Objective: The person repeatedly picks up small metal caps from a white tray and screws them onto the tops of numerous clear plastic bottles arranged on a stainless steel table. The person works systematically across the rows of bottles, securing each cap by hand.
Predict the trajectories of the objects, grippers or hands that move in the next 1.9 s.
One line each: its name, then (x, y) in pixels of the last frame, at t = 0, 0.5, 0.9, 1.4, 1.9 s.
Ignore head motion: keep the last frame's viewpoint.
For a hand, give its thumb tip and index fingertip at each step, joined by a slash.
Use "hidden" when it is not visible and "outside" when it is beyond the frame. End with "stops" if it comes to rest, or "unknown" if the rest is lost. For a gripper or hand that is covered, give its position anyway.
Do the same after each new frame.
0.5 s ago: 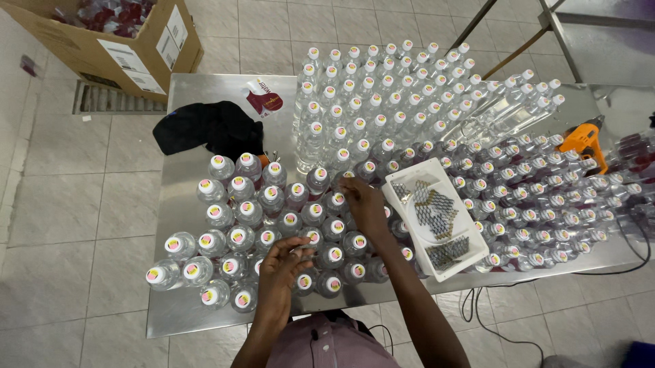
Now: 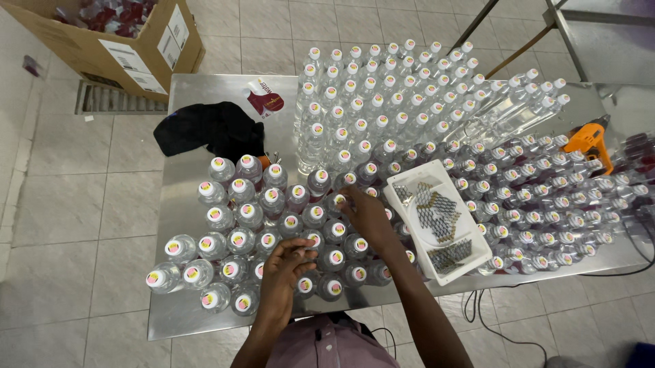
small metal cap: hidden hidden hidden (426, 191) (412, 197)
left hand: (301, 250)/(304, 244) (305, 249)/(309, 244) (308, 250)/(311, 246) (306, 253)/(310, 248) (319, 252)/(324, 249)
right hand: (339, 204)/(341, 194) (342, 206)/(338, 194) (344, 209)/(336, 191) (431, 200)/(426, 189) (413, 197)/(420, 177)

